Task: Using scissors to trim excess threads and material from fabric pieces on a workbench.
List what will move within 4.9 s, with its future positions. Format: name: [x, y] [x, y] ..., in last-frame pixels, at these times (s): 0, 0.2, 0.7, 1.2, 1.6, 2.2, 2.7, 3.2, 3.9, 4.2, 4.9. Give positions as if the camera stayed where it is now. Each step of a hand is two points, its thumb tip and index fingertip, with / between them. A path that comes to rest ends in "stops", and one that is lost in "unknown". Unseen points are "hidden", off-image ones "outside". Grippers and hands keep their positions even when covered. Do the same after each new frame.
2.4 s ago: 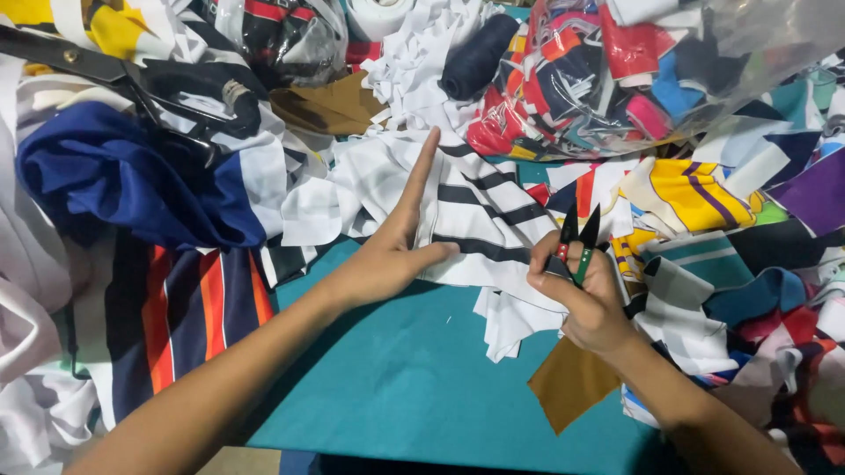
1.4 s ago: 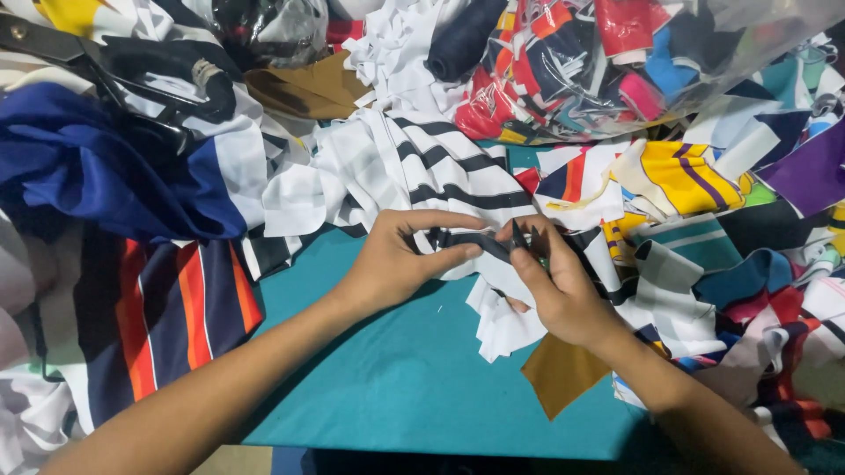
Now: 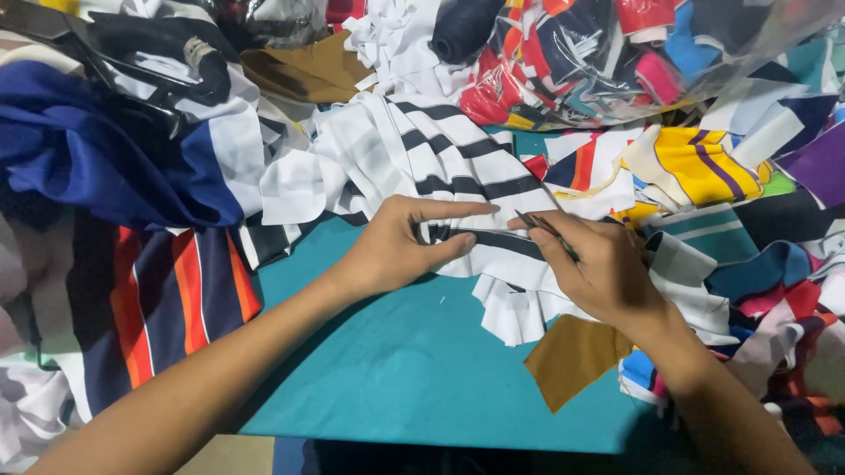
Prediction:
red and green thread snips: [552, 237] [555, 251] [552, 248] [562, 234] [545, 263] [543, 244] [533, 244] [522, 244] [525, 262] [524, 265] [527, 268]
left hand: [474, 237]/[494, 206] [478, 241]/[498, 220] [484, 249]/[507, 230] [471, 252]/[506, 217] [483, 245]/[510, 215] [461, 252]/[499, 215] [460, 251]/[497, 212] [459, 247]/[497, 206] [459, 262]/[498, 227] [459, 275]/[505, 241] [457, 280]/[507, 252]
right hand: [533, 223]/[520, 228] [519, 251]/[518, 244] [518, 264]/[520, 262] [541, 224]/[524, 246] [499, 249]/[542, 274] [548, 254]/[531, 241] [560, 282]/[528, 247] [537, 242]/[493, 236] [516, 262]/[496, 247] [516, 270]/[500, 261] [505, 277]/[502, 278]

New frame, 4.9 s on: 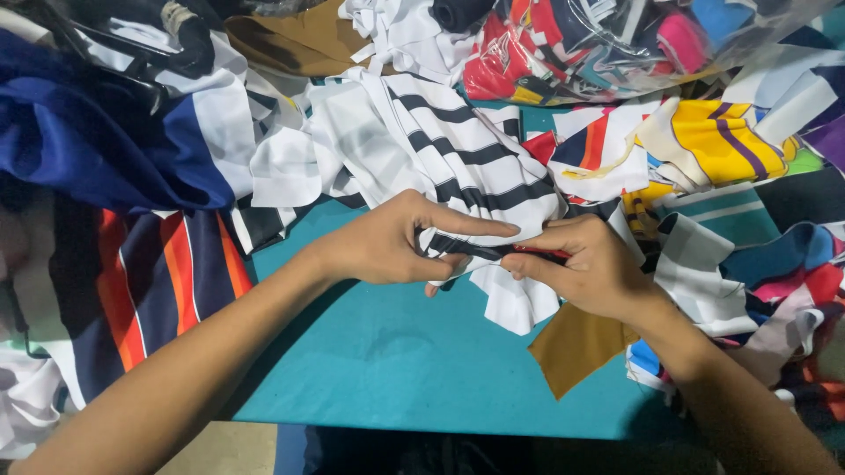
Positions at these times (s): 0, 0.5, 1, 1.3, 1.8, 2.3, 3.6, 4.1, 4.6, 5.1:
red and green thread snips: [531, 251] [531, 254] [531, 254] [530, 254] [530, 254] [531, 254] [531, 254] [530, 251] [532, 244] [550, 231]
left hand: [457, 263]/[510, 234] [457, 263]/[510, 235] [458, 262]/[512, 234] [459, 263]/[511, 234] [457, 264]/[512, 236] [457, 263]/[512, 236] [458, 260]/[514, 232] [459, 259]/[512, 226] [469, 248]/[511, 193] [482, 236]/[510, 188]
right hand: [507, 260]/[504, 260] [507, 260]/[505, 257] [508, 259]/[505, 256] [507, 260]/[506, 255] [508, 259]/[506, 258] [509, 260]/[505, 259] [507, 255]/[501, 255] [511, 253]/[502, 246] [510, 247]/[496, 224] [521, 242]/[521, 239]

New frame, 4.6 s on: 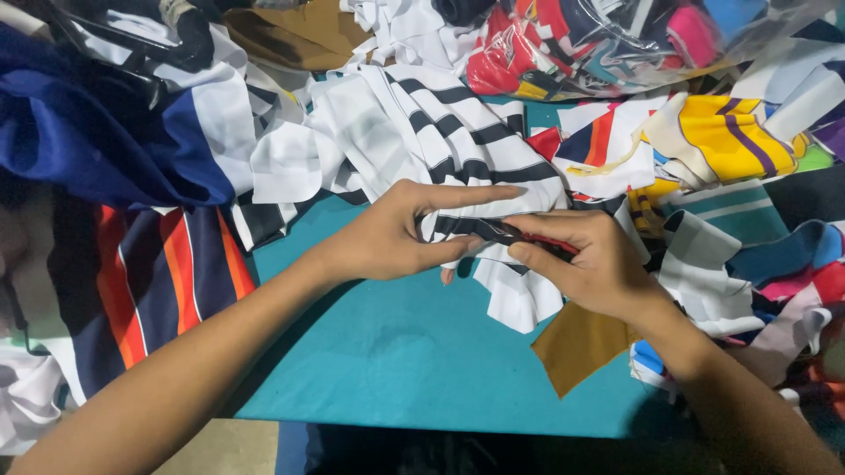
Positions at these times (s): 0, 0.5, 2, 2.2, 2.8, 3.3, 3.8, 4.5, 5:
red and green thread snips: [535, 240] [553, 228] [570, 238] [581, 241] [546, 234] [541, 241] stops
left hand: [472, 245]/[515, 189] [485, 233]/[514, 184] [468, 230]/[502, 192] [470, 228]/[501, 189] [470, 234]/[504, 199] [470, 239]/[506, 214] [470, 240]/[509, 216] stops
right hand: [512, 244]/[498, 221] [524, 239]/[523, 236] [548, 235]/[532, 216] [563, 247]/[539, 212] [526, 227]/[509, 219] [520, 237]/[502, 222] [519, 239]/[499, 223] [517, 240]/[499, 228] [516, 240]/[499, 232]

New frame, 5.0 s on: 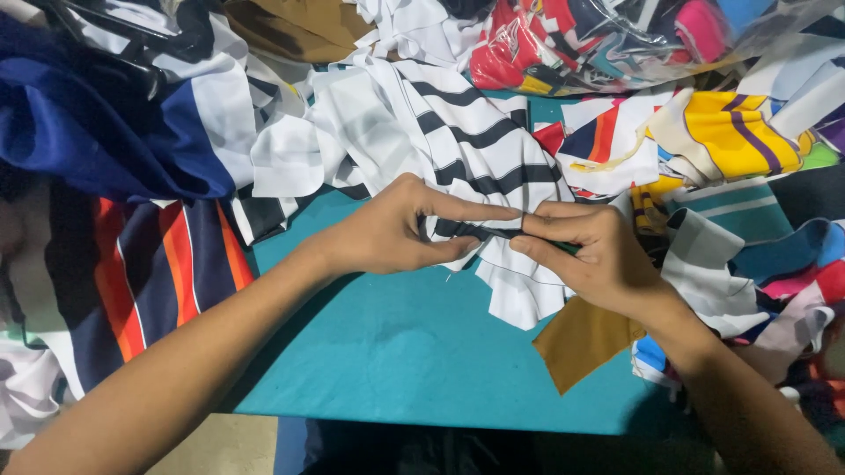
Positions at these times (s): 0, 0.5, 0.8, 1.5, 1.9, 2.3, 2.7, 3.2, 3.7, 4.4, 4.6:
red and green thread snips: [541, 239] [541, 239] [541, 239] [540, 239] [540, 240] [540, 240] [540, 239] [539, 239] [539, 238] [531, 226] [519, 235]
left hand: [477, 238]/[518, 213] [478, 237]/[517, 215] [477, 239]/[518, 215] [478, 245]/[520, 214] [479, 246]/[522, 216] [477, 248]/[519, 218] [481, 242]/[523, 212] [478, 245]/[519, 213] [477, 247]/[517, 213] [481, 217]/[509, 160] [477, 206]/[509, 150]
right hand: [518, 237]/[501, 228] [519, 236]/[500, 227] [520, 236]/[500, 225] [518, 237]/[501, 228] [516, 237]/[504, 236] [518, 235]/[505, 239] [519, 235]/[507, 239] [518, 234]/[508, 240] [519, 234]/[509, 242] [536, 227]/[510, 208] [522, 238]/[499, 216]

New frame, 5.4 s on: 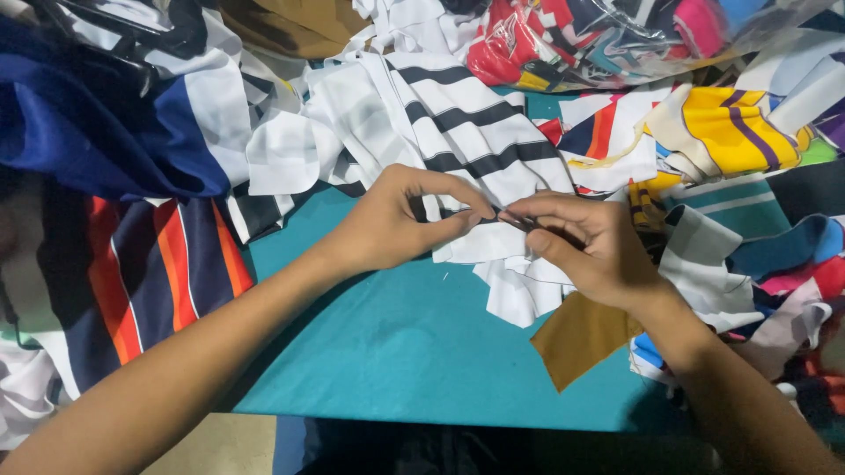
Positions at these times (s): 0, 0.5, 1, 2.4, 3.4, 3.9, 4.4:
red and green thread snips: [535, 228] [547, 216] [548, 218] [541, 225] [538, 230] [537, 238] [534, 241]
left hand: [481, 217]/[498, 203] [472, 204]/[496, 177] [475, 211]/[497, 213] [488, 225]/[505, 165] [485, 218]/[500, 177] [493, 247]/[516, 197] [491, 254]/[519, 204]
right hand: [530, 227]/[509, 208] [537, 220]/[519, 200] [536, 222]/[520, 199] [527, 230]/[513, 207] [533, 236]/[514, 224] [518, 238]/[509, 237] [511, 242]/[508, 239]

